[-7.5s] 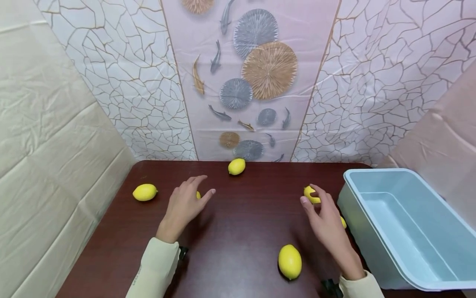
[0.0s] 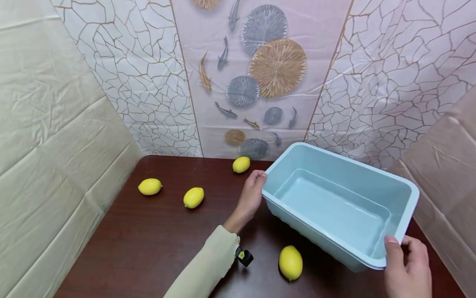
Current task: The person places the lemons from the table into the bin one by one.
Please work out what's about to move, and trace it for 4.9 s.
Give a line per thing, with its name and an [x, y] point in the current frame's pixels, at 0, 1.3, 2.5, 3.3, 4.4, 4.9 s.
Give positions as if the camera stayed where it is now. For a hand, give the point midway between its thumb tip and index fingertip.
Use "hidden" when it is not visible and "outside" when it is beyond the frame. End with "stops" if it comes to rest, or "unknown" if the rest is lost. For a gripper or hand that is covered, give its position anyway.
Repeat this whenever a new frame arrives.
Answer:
light blue plastic bin: [336, 206] [285, 193] [256, 191] [249, 191] stops
left hand: [271, 175] [233, 187] [211, 191] [205, 194] stops
right hand: [395, 237] [343, 207] [314, 197] [304, 196] stops

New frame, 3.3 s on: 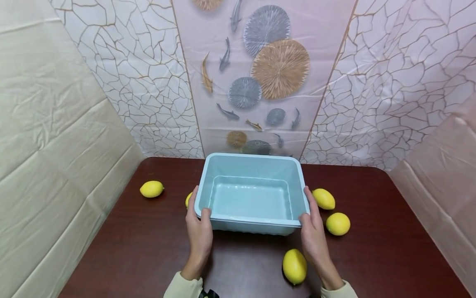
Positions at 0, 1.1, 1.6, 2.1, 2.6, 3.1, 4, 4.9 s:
left hand: [207, 197] [207, 197] [205, 195] [208, 193] [206, 182] [208, 171] [210, 175] [211, 175]
right hand: [307, 199] [306, 198] [305, 199] [305, 199] [306, 199] [306, 198] [306, 197] [305, 231]

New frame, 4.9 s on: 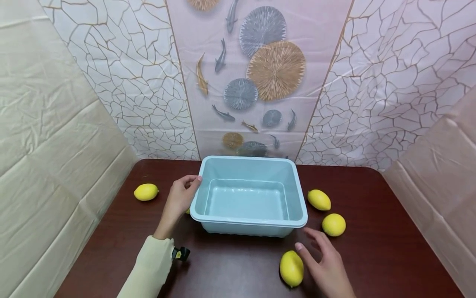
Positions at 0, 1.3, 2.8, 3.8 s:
yellow lemon: [292, 268] [288, 268] [290, 267] [292, 258]
right hand: [302, 233] [284, 262] [284, 260] [285, 251]

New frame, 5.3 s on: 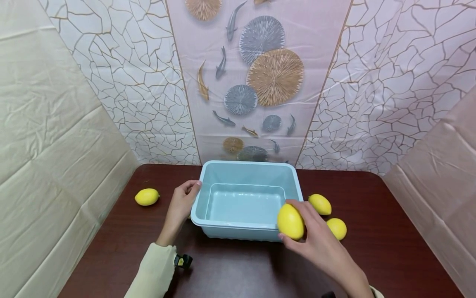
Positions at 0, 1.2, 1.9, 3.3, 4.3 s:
yellow lemon: [291, 222] [280, 201] [273, 203] [265, 216] [270, 220]
right hand: [286, 218] [278, 198] [272, 202] [268, 213] [272, 217]

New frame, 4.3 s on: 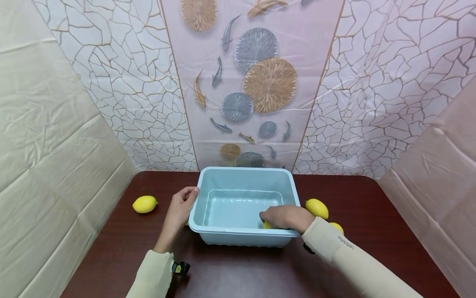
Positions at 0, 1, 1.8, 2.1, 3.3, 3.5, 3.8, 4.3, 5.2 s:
left hand: [204, 187] [204, 187] [204, 186] [204, 187] [204, 186] [204, 186] [204, 187] [196, 188] [197, 212]
right hand: [269, 221] [271, 217] [295, 188] [302, 187] [296, 192] stops

